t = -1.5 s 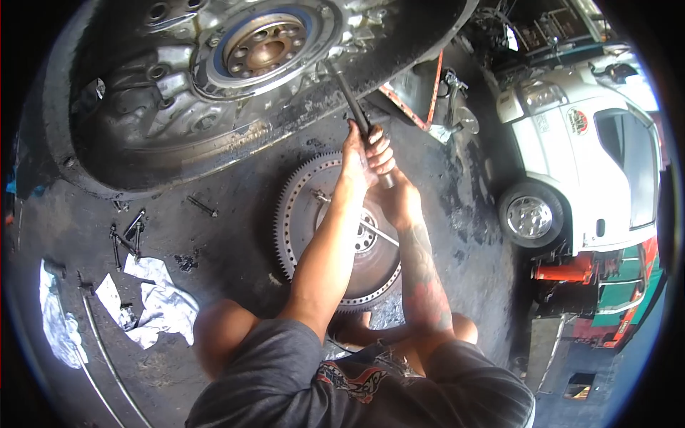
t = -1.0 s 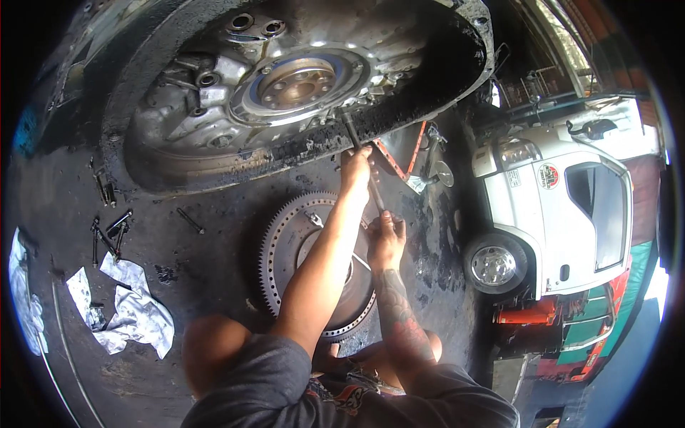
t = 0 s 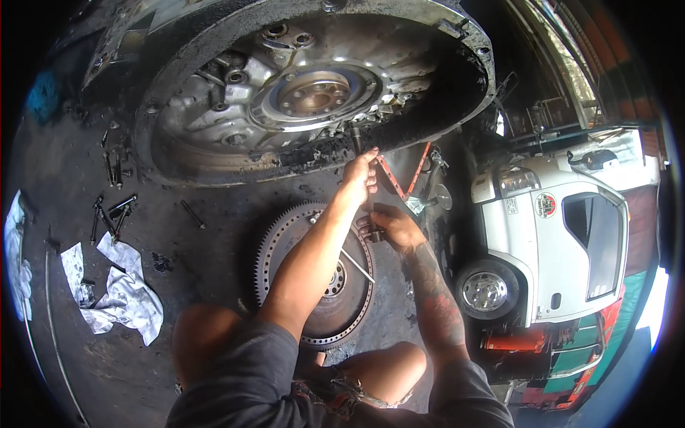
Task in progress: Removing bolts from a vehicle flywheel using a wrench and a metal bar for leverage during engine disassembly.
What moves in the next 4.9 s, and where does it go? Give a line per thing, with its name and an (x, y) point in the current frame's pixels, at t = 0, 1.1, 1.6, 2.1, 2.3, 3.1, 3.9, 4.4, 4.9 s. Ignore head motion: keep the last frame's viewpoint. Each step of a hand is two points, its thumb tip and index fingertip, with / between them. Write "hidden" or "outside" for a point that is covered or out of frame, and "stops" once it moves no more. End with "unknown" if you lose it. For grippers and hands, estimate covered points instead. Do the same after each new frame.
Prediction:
left hand: (374, 151)/(377, 161) (366, 143)/(366, 150) (359, 138)/(374, 150) (353, 130)/(365, 138) (342, 134)/(364, 137) (346, 140)/(363, 148) (349, 152)/(365, 157) (348, 153)/(364, 166) (352, 147)/(367, 163)
right hand: (372, 212)/(365, 215) (363, 222)/(370, 218) (381, 213)/(369, 218) (373, 215)/(368, 216) (382, 221)/(366, 218) (371, 226)/(361, 229) (378, 222)/(367, 229) (368, 222)/(363, 225) (361, 228)/(371, 226)

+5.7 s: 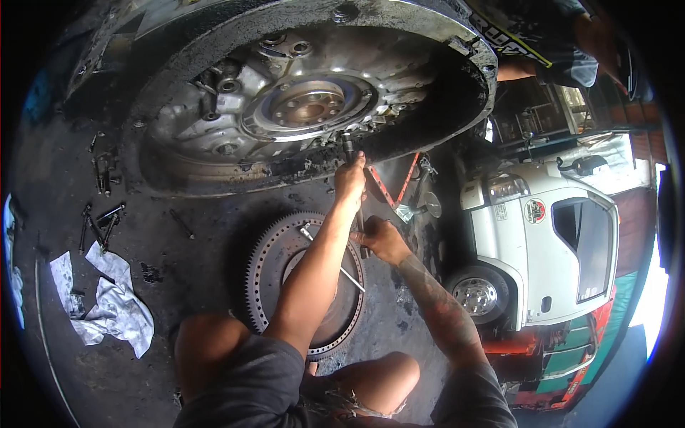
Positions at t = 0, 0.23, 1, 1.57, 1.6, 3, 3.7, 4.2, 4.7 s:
long steel socket wrench bar: (359, 198) (356, 198) (359, 196) (360, 196) (361, 195) (355, 201) (336, 244) (196, 263) (137, 284)
long steel bolt: hidden hidden hidden hidden hidden hidden (310, 172) (125, 209) hidden
left hand: (357, 156)/(358, 169) (357, 156)/(363, 167) (352, 145)/(354, 150) (336, 136)/(351, 140) (336, 136)/(350, 141) (336, 138)/(346, 143) (311, 198)/(319, 201) (130, 224)/(144, 224) (68, 249)/(84, 241)
right hand: (353, 238)/(362, 234) (361, 236)/(354, 236) (359, 232)/(368, 232) (364, 232)/(363, 231) (362, 234)/(363, 232) (353, 238)/(359, 244) (345, 283)/(343, 281) (229, 296)/(233, 291) (195, 320)/(184, 308)

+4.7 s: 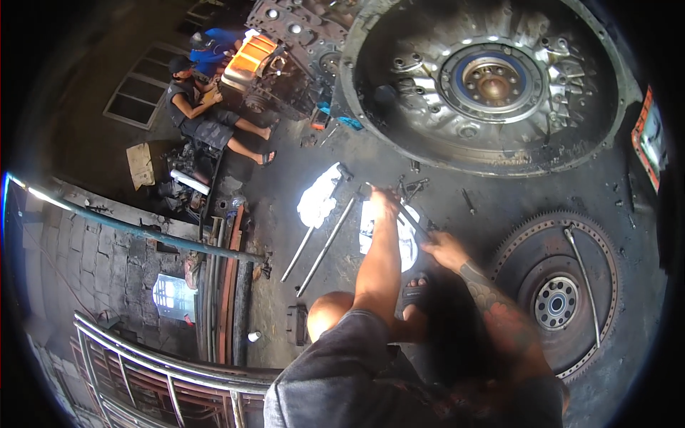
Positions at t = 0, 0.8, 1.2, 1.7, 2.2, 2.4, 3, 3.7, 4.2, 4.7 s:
long steel socket wrench bar: (408, 217) (557, 185) (577, 182) (579, 175) (581, 176) (581, 182) (578, 174) stops
left hand: (372, 188)/(386, 187) (543, 127)/(555, 134) (562, 121)/(567, 124) (563, 124)/(564, 122) (572, 141)/(579, 150) (567, 143)/(583, 155) (583, 154)/(576, 155) (568, 157)/(581, 171) (576, 155)/(582, 172) (569, 152)/(584, 171)
right hand: (425, 248)/(427, 242) (545, 219)/(550, 214) (573, 211)/(570, 214) (581, 202)/(569, 201) (571, 210)/(586, 200) (590, 215)/(579, 216) (583, 214)/(576, 227) (572, 222)/(572, 231) (572, 226)/(583, 224) (579, 219)/(578, 226)

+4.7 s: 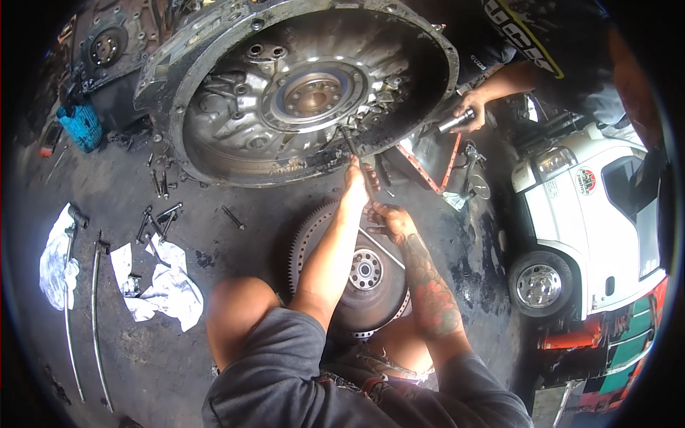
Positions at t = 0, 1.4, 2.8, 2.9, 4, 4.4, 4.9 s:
left hand: (352, 156)/(368, 169) (356, 147)/(363, 157) (340, 138)/(360, 142) (342, 135)/(358, 143) stops

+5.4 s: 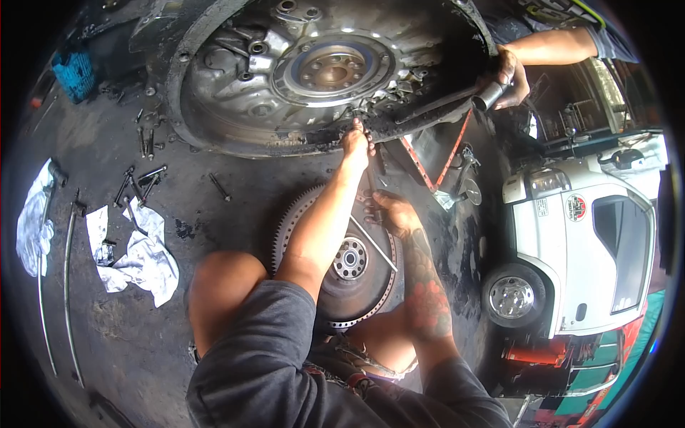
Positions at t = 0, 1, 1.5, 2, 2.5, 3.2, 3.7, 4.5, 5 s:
long steel socket wrench bar: (370, 174) (367, 172) (367, 172) (371, 167) (361, 169) (364, 168) (375, 172) (412, 235) (388, 264)
long steel bolt: hidden hidden hidden hidden hidden hidden hidden (404, 181) (289, 179)
left hand: (354, 119)/(366, 134) (348, 121)/(363, 129) (346, 120)/(362, 125) (360, 114)/(362, 121) (346, 118)/(357, 122) (351, 112)/(363, 116) (357, 123)/(363, 127) (387, 188)/(393, 195) (315, 217)/(303, 211)
right hand: (376, 196)/(370, 197) (370, 195)/(364, 198) (374, 195)/(365, 196) (371, 201)/(383, 195) (368, 198)/(366, 198) (376, 190)/(367, 194) (387, 202)/(380, 209) (401, 258)/(401, 263) (380, 281)/(382, 280)

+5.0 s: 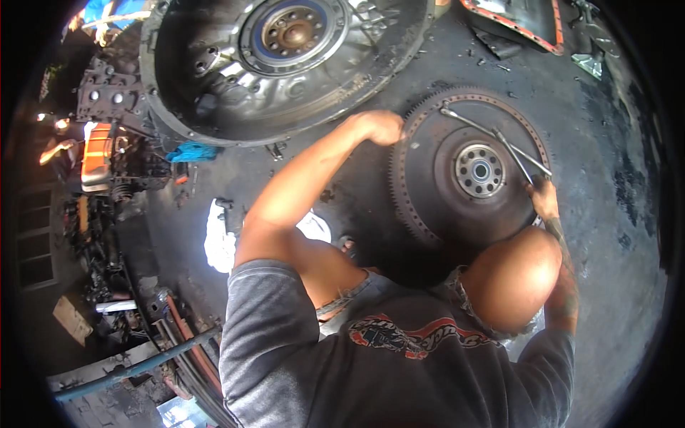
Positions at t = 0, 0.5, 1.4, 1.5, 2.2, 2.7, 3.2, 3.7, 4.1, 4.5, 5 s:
long steel socket wrench bar: (517, 160) (503, 145) (514, 162) stops
long steel bolt: (342, 122) (273, 181) hidden hidden hidden hidden hidden hidden hidden hidden hidden
stained white rag: (314, 226) (314, 226) (295, 225) (300, 210) (208, 179) (356, 54) (269, 119) (392, 53) (305, 84) (361, 62) (314, 84)
left hand: (404, 138)/(395, 137) (279, 182)/(274, 185) (294, 231)/(277, 240) (326, 227)/(305, 230) (203, 186)/(225, 158) (350, 104)/(342, 69) (239, 101)/(253, 97) (401, 115)/(397, 83) (297, 70)/(293, 61) (357, 56)/(341, 49) (305, 54)/(316, 50)
right hand: (525, 186)/(531, 183) (521, 176)/(525, 165) (536, 128)/(539, 118) (535, 118)/(539, 107) (220, 196)/(197, 176) (354, 42)/(346, 38) (250, 139)/(246, 127) (396, 39)/(389, 35) (301, 76)/(292, 91) (376, 27)/(355, 23) (308, 50)/(313, 40)

